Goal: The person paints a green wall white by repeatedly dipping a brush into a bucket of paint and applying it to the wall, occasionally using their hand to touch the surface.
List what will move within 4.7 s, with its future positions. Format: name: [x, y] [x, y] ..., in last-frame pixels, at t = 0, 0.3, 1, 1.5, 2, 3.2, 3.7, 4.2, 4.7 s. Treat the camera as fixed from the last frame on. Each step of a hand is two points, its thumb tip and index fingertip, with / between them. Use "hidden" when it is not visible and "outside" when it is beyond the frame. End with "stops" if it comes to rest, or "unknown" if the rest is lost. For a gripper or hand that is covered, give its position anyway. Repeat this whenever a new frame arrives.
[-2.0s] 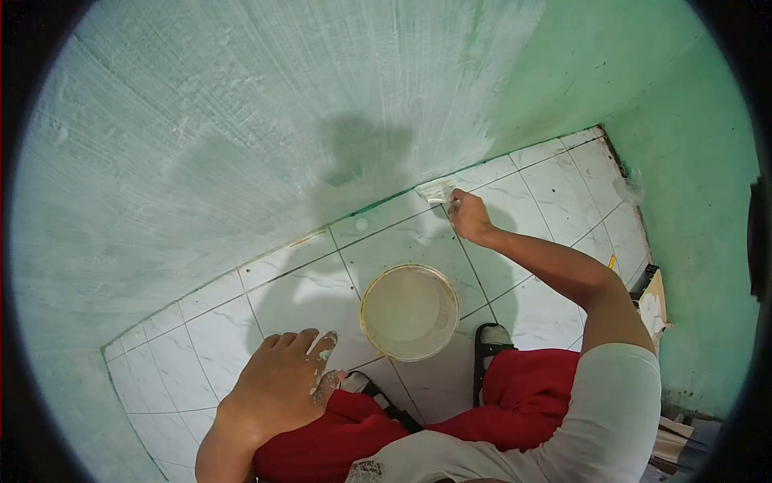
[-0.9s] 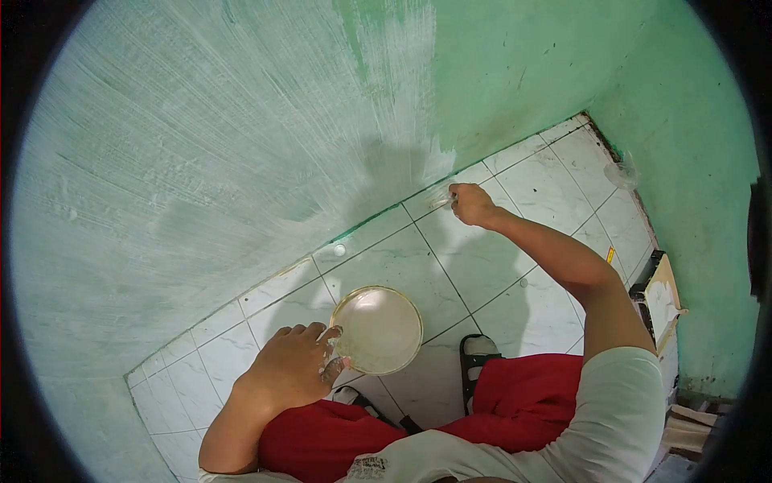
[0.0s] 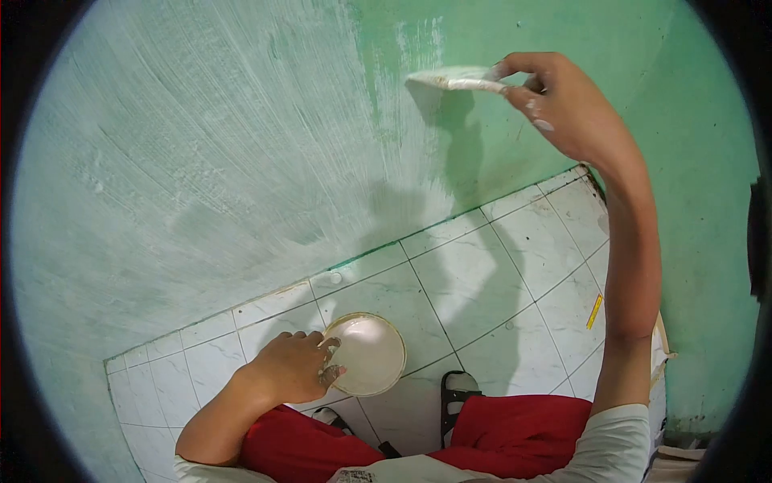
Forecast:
wide paint brush: [468, 81] [466, 20] [401, 133] [422, 198] [421, 215] outside [451, 119] [446, 218] [451, 212]
left hand: [340, 368]/[326, 352] [337, 369]/[326, 347] [328, 373]/[322, 352] [332, 381]/[321, 357] [331, 386]/[320, 359] [333, 377]/[327, 352] [338, 369]/[322, 351] [343, 372]/[330, 353] [342, 376]/[331, 357]
right hand: [517, 96]/[510, 88] [514, 69]/[508, 42] [399, 175]/[401, 166] [426, 233]/[426, 216] [427, 240]/[429, 223] [507, 0]/outside [449, 157]/[454, 146] [451, 246]/[453, 235] [457, 221]/[461, 214]

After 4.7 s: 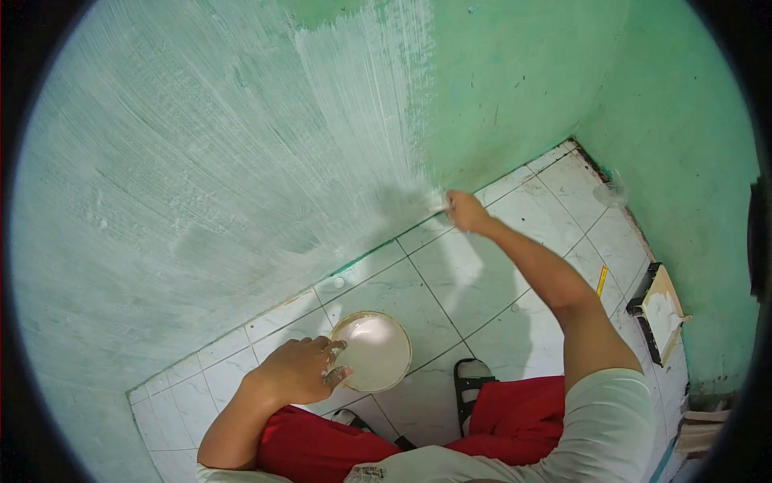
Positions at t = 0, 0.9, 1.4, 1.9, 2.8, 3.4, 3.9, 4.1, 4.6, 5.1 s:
wide paint brush: [439, 203] [438, 168] [436, 144] [446, 213] [458, 25] [427, 145] [445, 216] [438, 191] [449, 58] [420, 177]
left hand: [346, 371]/[336, 356] [348, 362]/[335, 349] [341, 362]/[328, 349] [344, 369]/[328, 360] [342, 364]/[328, 347] [339, 361]/[330, 343] [341, 376]/[329, 356] [340, 374]/[327, 358] [347, 370]/[337, 349] [327, 398]/[309, 380]
right hand: [447, 211]/[449, 204] outside [439, 176]/[440, 161] [455, 233]/[457, 221] [501, 30]/[496, 32] [435, 179]/[432, 164] [449, 232]/[450, 223] [447, 194]/[448, 188] [476, 93]/[471, 81] [430, 205]/[429, 193]

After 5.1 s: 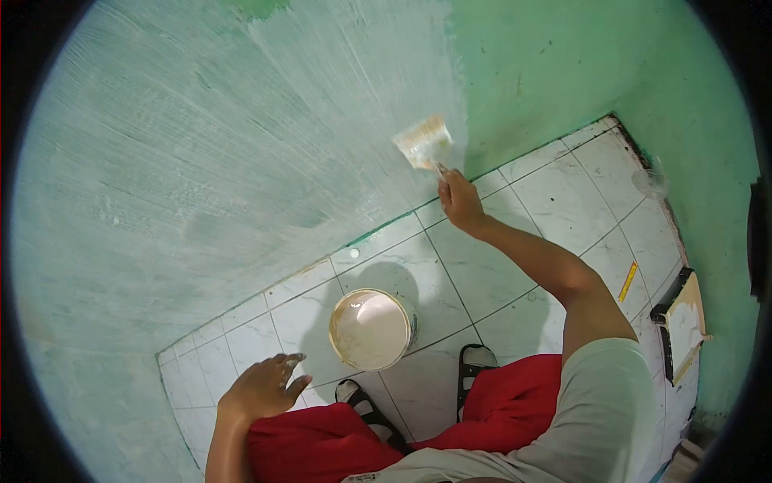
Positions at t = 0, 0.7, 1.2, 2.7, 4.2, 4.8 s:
wide paint brush: [429, 152] [442, 200] [406, 174] [374, 331] [391, 332] [384, 331]
left hand: [308, 378]/[298, 358] [305, 388]/[296, 368] [286, 430]/[282, 407] [297, 429]/[301, 407] [325, 396]/[323, 375] [318, 402]/[319, 376]
right hand: [439, 183]/[439, 170] [446, 212]/[449, 201] [426, 190]/[428, 162] [389, 336]/[386, 330] [406, 337]/[406, 325] [401, 335]/[406, 326]

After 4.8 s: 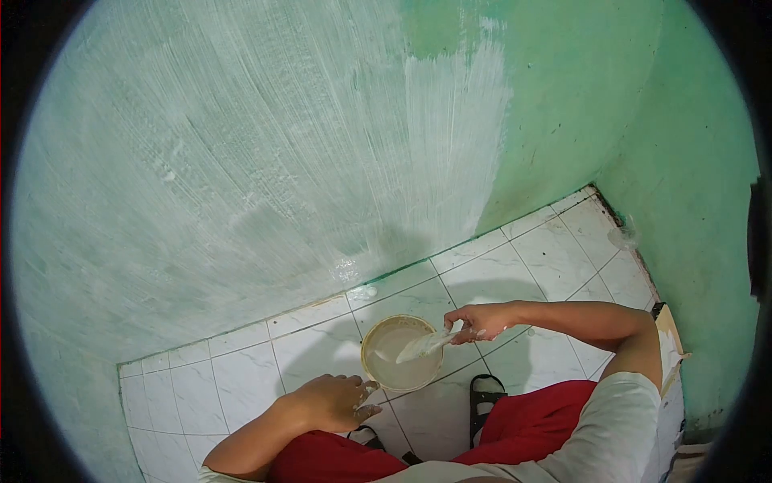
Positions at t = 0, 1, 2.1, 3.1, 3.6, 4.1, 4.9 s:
wide paint brush: [433, 343] [431, 349] [500, 66] [466, 141] outside [450, 12] [462, 78]
left hand: [377, 410]/[368, 388] [312, 354]/[306, 351] [328, 342]/[326, 339] [337, 349]/[336, 343] [343, 350]/[337, 345] [339, 351]/[331, 350] [342, 350]/[336, 344]
right hand: [452, 343]/[452, 339] [463, 367]/[450, 354] [545, 130]/[547, 91] [481, 177]/[483, 159] outside unknown

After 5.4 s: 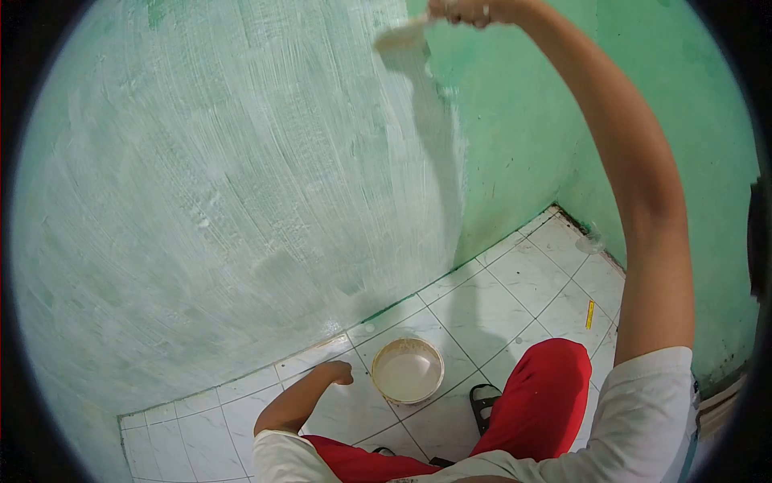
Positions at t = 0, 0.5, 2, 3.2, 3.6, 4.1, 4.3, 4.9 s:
wide paint brush: [410, 31] hidden [463, 19] [449, 171] [391, 130] [398, 217] [370, 170] [361, 102]
right hand: [441, 12]/[442, 20] outside [497, 8]/[498, 14] [464, 187]/[466, 179] [400, 158]/[405, 156] [411, 223]/[415, 215] [388, 153]/[390, 155] [374, 125]/[382, 116]

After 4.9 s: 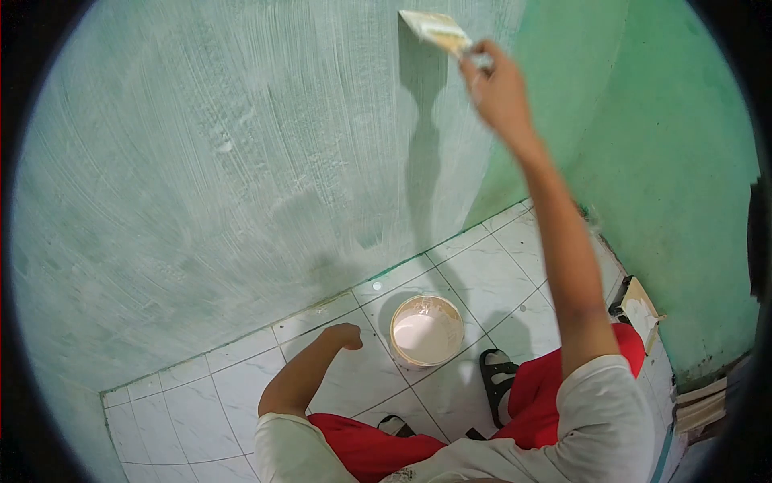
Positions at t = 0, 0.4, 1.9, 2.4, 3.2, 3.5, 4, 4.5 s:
wide paint brush: [449, 37] [431, 162] [461, 313] [495, 300] [516, 278] [526, 262] [538, 249] [531, 254]
round bucket of white paint: [427, 331] [427, 331] [451, 317] [496, 290] [510, 275] stops
left hand: [353, 344]/[349, 342] [361, 344]/[356, 342] [420, 319]/[429, 338] [466, 298]/[474, 307] [478, 318]/[465, 326] [556, 274]/[543, 282] [549, 281]/[530, 288] [542, 290]/[522, 294]
right hand: [461, 62]/[466, 57] [437, 189]/[439, 185] [479, 314]/[464, 312] [502, 295]/[497, 296] [515, 271]/[513, 275] [533, 256]/[532, 259] [545, 243]/[547, 244] [540, 247]/[543, 249]

